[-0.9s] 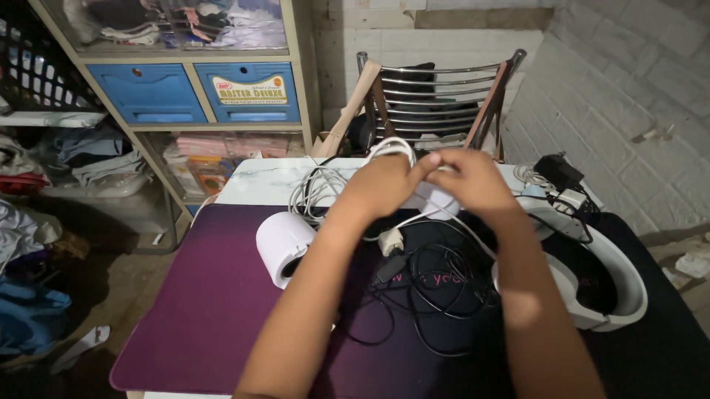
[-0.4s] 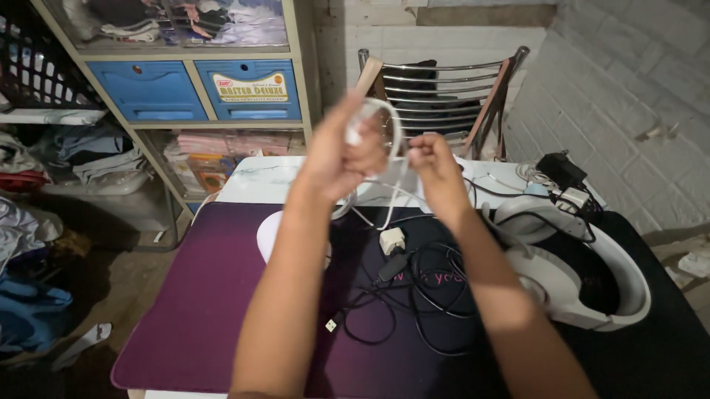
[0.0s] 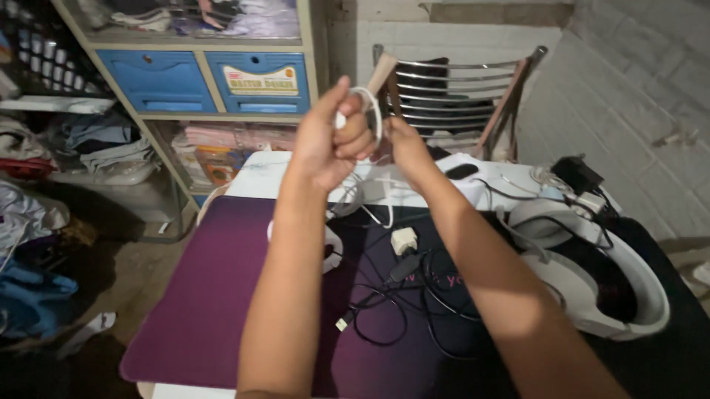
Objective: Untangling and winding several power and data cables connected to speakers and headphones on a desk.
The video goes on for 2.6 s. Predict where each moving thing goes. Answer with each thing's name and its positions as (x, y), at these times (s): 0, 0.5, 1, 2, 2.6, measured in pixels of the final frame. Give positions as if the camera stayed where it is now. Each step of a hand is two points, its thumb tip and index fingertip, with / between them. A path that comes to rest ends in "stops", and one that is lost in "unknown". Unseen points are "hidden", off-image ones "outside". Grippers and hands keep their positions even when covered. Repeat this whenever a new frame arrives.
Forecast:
coiled white cable: (364, 114) (366, 118) (357, 116) (396, 123) (373, 124)
left hand: (339, 77)/(342, 113) (340, 82)/(341, 115) (332, 78)/(335, 107) (430, 139)/(411, 144) (405, 143)/(387, 137)
right hand: (387, 128)/(376, 132) (368, 113)/(362, 129) (366, 122)/(370, 127) (422, 187)/(417, 175) (390, 211)/(399, 217)

